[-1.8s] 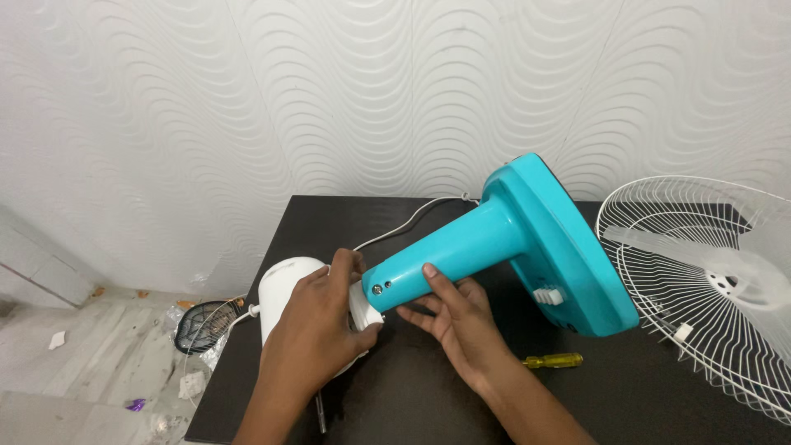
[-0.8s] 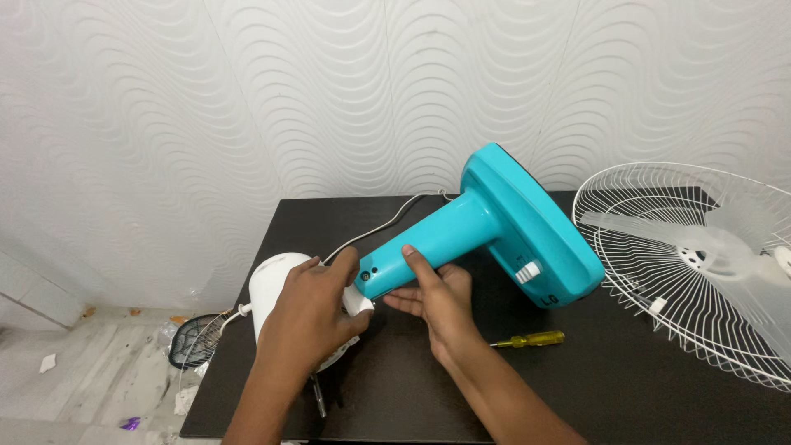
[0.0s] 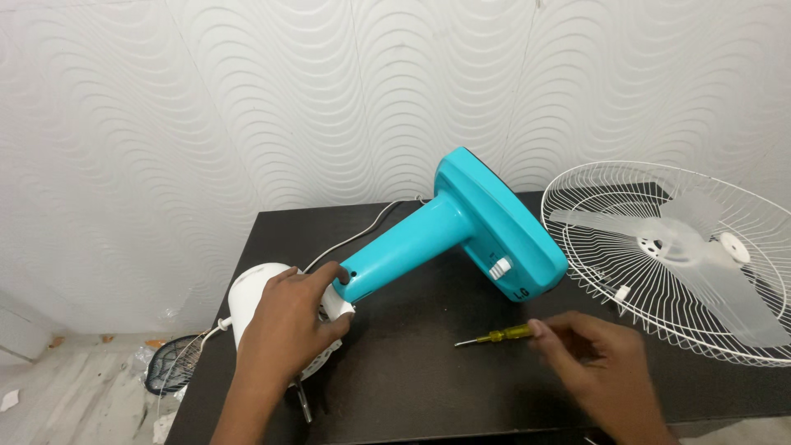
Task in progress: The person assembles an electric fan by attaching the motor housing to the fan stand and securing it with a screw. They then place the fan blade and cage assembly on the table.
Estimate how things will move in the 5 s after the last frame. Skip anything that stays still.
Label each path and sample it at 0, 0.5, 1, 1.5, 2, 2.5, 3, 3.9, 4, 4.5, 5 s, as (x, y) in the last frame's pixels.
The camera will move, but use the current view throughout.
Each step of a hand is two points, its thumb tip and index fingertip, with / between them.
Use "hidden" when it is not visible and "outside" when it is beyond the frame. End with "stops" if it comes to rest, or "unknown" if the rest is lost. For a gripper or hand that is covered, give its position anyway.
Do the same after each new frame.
white fan motor housing: (260, 304) (266, 303) (266, 299) (264, 300) (290, 322) stops
left hand: (348, 321)/(347, 276) (353, 323)/(355, 280) (358, 318)/(351, 278) (363, 315)/(350, 275) (445, 293)/(432, 253) (574, 380)/(582, 349) (617, 379)/(605, 317) (631, 368)/(619, 308) (620, 379)/(614, 319) (559, 349)/(568, 343) (548, 362)/(559, 356)
right hand: (534, 330)/(537, 330) (612, 338)/(634, 315) (613, 336)/(631, 319) (620, 338)/(637, 322) (627, 338)/(642, 328) (643, 336)/(648, 324) (654, 337)/(656, 322) (655, 335)/(660, 321) (654, 335)/(658, 321) (631, 335)/(644, 328) (539, 291)/(552, 286)

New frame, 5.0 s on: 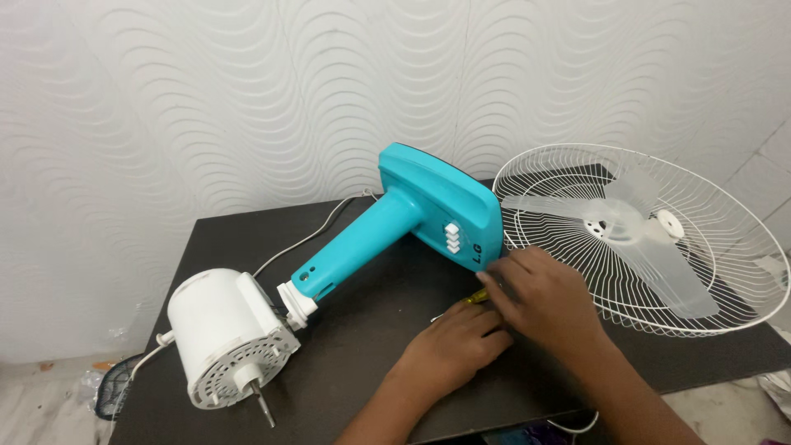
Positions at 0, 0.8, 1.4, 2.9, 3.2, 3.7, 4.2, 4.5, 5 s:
teal fan stand: (405, 208) (405, 208) (405, 208) (401, 215) (401, 212) (400, 211) (401, 204) (391, 198) (395, 187)
white fan motor housing: (229, 336) (229, 336) (229, 336) (200, 325) (201, 325) (203, 326) (205, 325) (202, 324) (199, 327)
left hand: (497, 348)/(507, 340) (425, 288)/(406, 269) (413, 287)/(394, 260) (315, 333)/(305, 278) (316, 319)/(296, 291) (323, 320)/(300, 285) (319, 319)/(303, 283) (318, 316)/(304, 281) (311, 323)/(295, 289)
right hand: (483, 279)/(496, 274) (446, 299)/(432, 271) (417, 292)/(411, 272) (340, 298)/(337, 306) (336, 295)/(334, 300) (335, 298)/(331, 300) (329, 290)/(324, 293) (330, 294)/(321, 293) (327, 300)/(320, 295)

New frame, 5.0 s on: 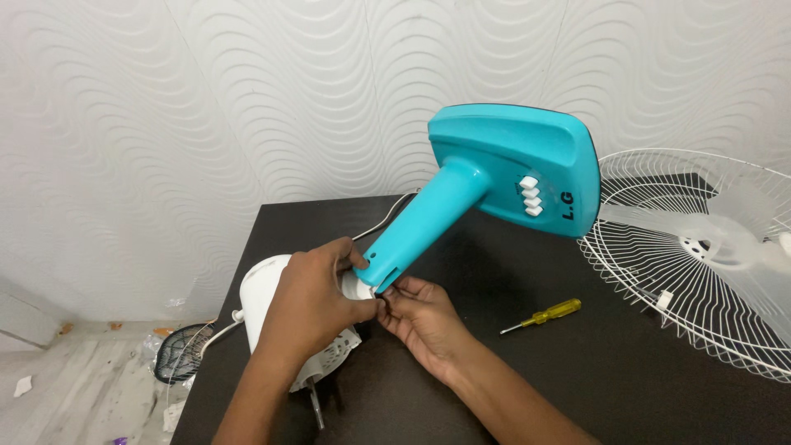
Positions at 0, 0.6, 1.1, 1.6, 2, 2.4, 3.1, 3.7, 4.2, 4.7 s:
right hand: (386, 291)/(379, 285) (385, 285)/(372, 289) (391, 280)/(380, 279) (386, 284)/(373, 283) (394, 281)/(383, 279) (388, 285)/(378, 285) (392, 285)/(376, 283) (396, 276)/(384, 290) stops

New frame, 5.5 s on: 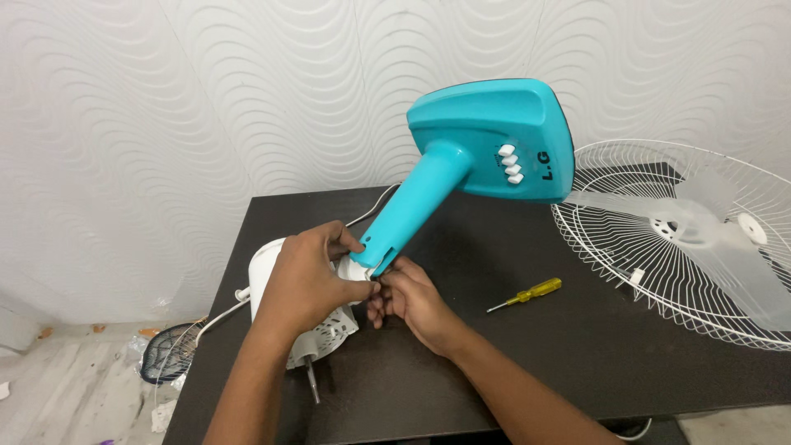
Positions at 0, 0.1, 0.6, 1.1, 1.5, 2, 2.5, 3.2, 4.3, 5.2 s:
teal fan stand: (451, 158) (449, 156) (446, 164) (458, 167) (491, 198) (468, 188) (468, 199) (467, 199) (478, 203) (471, 205)
yellow screwdriver: (526, 294) (526, 294) (526, 294) (526, 294) (526, 294) (526, 294) (526, 294) (488, 300) (380, 217) (354, 211)
right hand: (384, 271)/(370, 273) (387, 271)/(375, 278) (389, 259)/(375, 278) (404, 237)/(394, 221) (396, 256)/(403, 219) (395, 248)/(394, 226) (396, 251)/(394, 226) (505, 313)/(491, 297) (392, 237)/(394, 213) (358, 232)/(357, 213)

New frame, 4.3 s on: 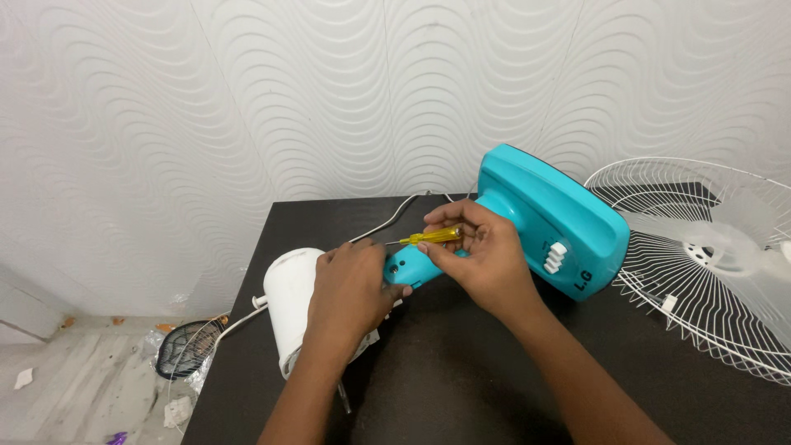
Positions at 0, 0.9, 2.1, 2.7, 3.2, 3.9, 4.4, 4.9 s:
white fan motor housing: (294, 303) (292, 302) (307, 331) stops
yellow screwdriver: (426, 237) (403, 233) (392, 255) (391, 255) (385, 233) (386, 244) (381, 232) (369, 233)
left hand: (407, 294)/(383, 273) (407, 295)/(383, 274) (397, 246)/(397, 235) (393, 246)/(399, 234) (393, 246)/(399, 237) (396, 250)/(403, 233) (394, 247)/(397, 236) (388, 257)/(389, 239)
right hand: (424, 248)/(427, 223) (392, 242)/(390, 223) (378, 226)/(375, 209) (377, 227)/(369, 216) (371, 228)/(378, 208) (377, 231)/(365, 215) (386, 225)/(369, 201) (352, 240)/(377, 225)

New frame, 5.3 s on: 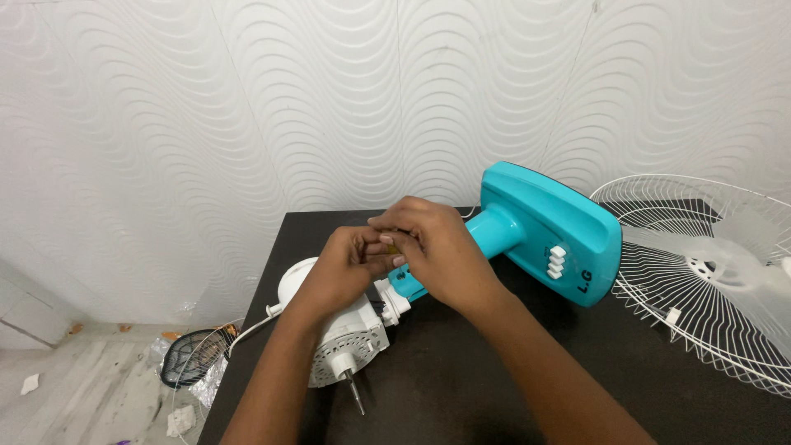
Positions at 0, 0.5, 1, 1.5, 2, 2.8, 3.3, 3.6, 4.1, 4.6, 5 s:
yellow screwdriver: (392, 246) (401, 238) (406, 236) (407, 210) (397, 244) (389, 257) (387, 240) (385, 249) (386, 239) (377, 232) (375, 240)
left hand: (403, 261)/(408, 254) (406, 260)/(405, 249) (406, 256)/(410, 250) (406, 235)/(400, 224) (408, 254)/(401, 237) (394, 264)/(396, 254) (399, 259)/(394, 256) (395, 258)/(392, 249) (400, 258)/(398, 246) (390, 255)/(391, 255) (391, 256)/(389, 252)
right hand: (385, 236)/(372, 221) (377, 244)/(409, 232) (397, 239)/(396, 223) (386, 223)/(407, 203) (399, 238)/(386, 221) (387, 247)/(384, 236) (377, 243)/(391, 228) (385, 240)/(374, 222) (385, 238)/(378, 219) (367, 239)/(377, 225) (375, 243)/(359, 224)

